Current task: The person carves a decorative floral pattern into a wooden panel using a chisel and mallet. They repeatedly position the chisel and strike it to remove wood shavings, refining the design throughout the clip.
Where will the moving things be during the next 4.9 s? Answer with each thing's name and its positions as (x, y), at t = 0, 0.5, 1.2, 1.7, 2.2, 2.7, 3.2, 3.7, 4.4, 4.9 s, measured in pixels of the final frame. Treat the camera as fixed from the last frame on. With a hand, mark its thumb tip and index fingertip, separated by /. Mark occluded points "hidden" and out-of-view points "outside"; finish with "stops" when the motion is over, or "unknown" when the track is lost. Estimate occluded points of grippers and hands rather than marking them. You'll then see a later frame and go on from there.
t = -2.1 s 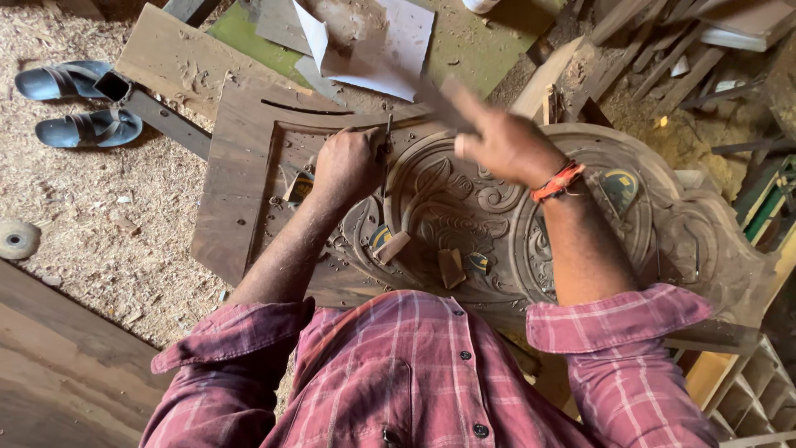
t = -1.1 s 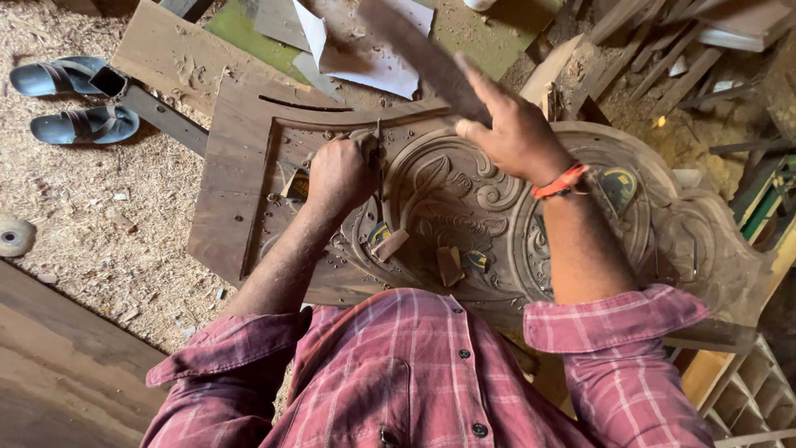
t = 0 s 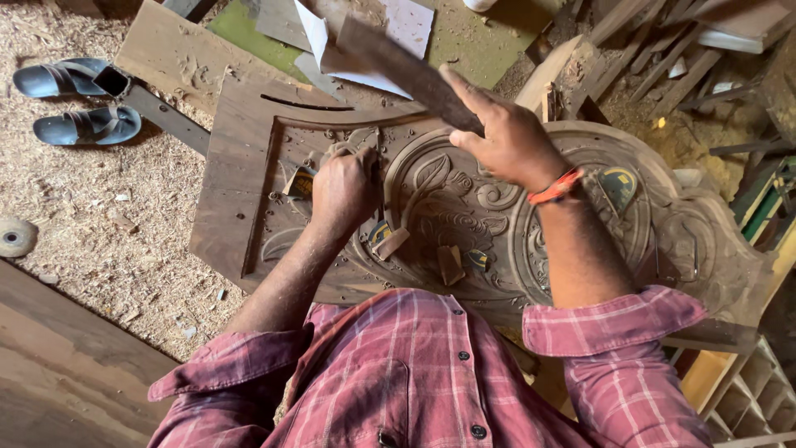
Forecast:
dark flat wooden mallet: (420, 82) (405, 131) (453, 130) (510, 210) (507, 243) (524, 256) (509, 203) (402, 142) (402, 127) (406, 152)
thin metal chisel: (378, 174) (379, 182) (369, 210) (337, 212) (332, 240) (336, 238) (370, 177) stops
left hand: (374, 163)/(371, 168) (375, 165)/(370, 170) (383, 217)/(379, 210) (340, 204)/(332, 197) (344, 244)/(342, 229) (350, 240)/(342, 229) (378, 181)/(373, 171) (380, 185)/(372, 173) (380, 183)/(372, 179) (378, 185)/(369, 180)
right hand: (454, 139)/(452, 66) (447, 173)/(416, 109) (474, 183)/(475, 115) (502, 250)/(511, 208) (500, 274)/(500, 246) (510, 280)/(511, 270) (498, 241)/(498, 221) (437, 182)/(428, 124) (436, 166)/(431, 110) (444, 184)/(421, 127)

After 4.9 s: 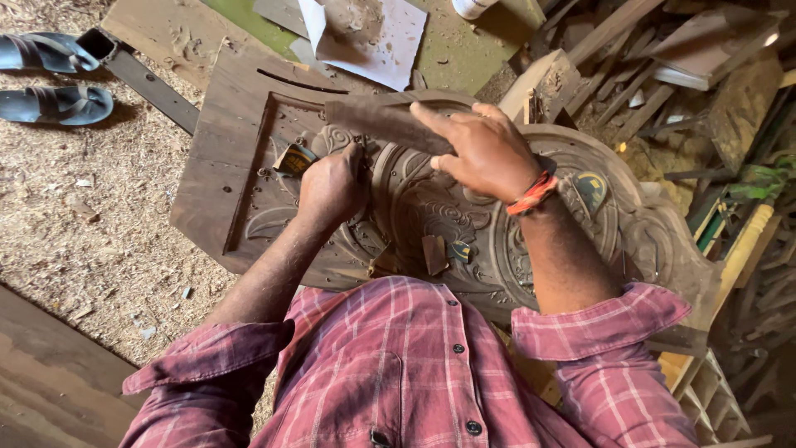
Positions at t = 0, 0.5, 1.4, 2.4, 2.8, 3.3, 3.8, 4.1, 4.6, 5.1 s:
dark flat wooden mallet: (398, 128) (396, 78) (396, 139) (387, 147) (392, 148) (399, 153) (514, 214) (510, 244) (517, 253) (522, 258)
thin metal chisel: (362, 159) (362, 163) (368, 174) (366, 186) (366, 185) (360, 190) (347, 206) (358, 214) (363, 232) (388, 252)
left hand: (366, 164)/(357, 159) (366, 172)/(359, 167) (370, 185)/(366, 171) (369, 190)/(365, 176) (368, 190)/(361, 177) (367, 192)/(356, 171) (348, 205)/(344, 195) (356, 206)/(353, 196) (366, 231)/(361, 220) (384, 245)/(378, 234)
right hand: (433, 164)/(415, 103) (426, 140)/(432, 67) (438, 170)/(410, 113) (434, 180)/(404, 127) (433, 177)/(399, 124) (440, 181)/(410, 125) (498, 243)/(504, 223) (495, 266)/(496, 256) (508, 258)/(503, 252) (520, 263)/(508, 253)

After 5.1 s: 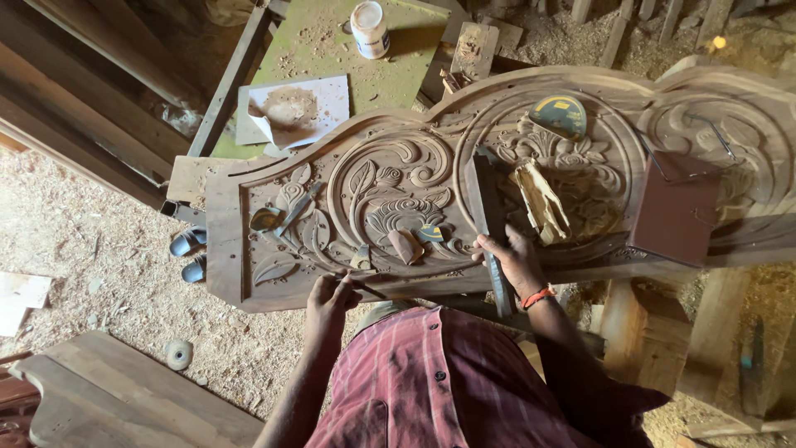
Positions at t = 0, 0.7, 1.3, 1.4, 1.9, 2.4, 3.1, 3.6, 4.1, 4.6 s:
thin metal chisel: (358, 285) (323, 273) (331, 273) (331, 268) (358, 280) (269, 243) (353, 270) (377, 254) (333, 247) (361, 269)
curled reddish-brown sandpaper piece: (405, 246) (405, 246) (405, 246) (405, 246) (405, 246) (405, 246) (405, 246) (401, 251) (364, 225) (354, 218)
folded brown sandpaper strip: hidden hidden hidden hidden hidden (286, 265) (284, 292) stops
left hand: (345, 280)/(347, 275) (328, 276)/(317, 264) (335, 276)/(328, 262) (324, 269)/(325, 260) (376, 283)/(361, 264) (281, 236)/(278, 251) (367, 272)/(360, 254) (396, 259)/(370, 257) (360, 237)/(336, 233) (366, 268)/(364, 267)

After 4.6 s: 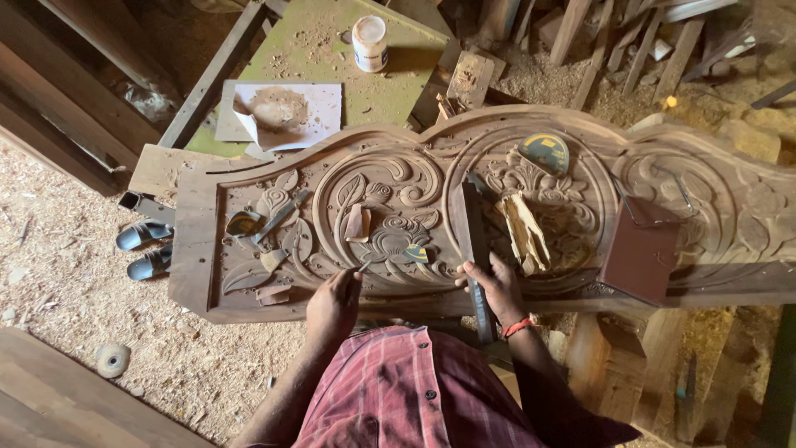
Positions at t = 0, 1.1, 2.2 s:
dark flat wooden mallet: (475, 256) (491, 216) (466, 161)
thin metal chisel: (353, 276) (414, 163) (416, 171)
left hand: (358, 275)/(355, 274) (431, 152)/(430, 157) (435, 158)/(431, 162)
right hand: (469, 264)/(466, 261) (471, 241)/(482, 233) (448, 189)/(465, 175)

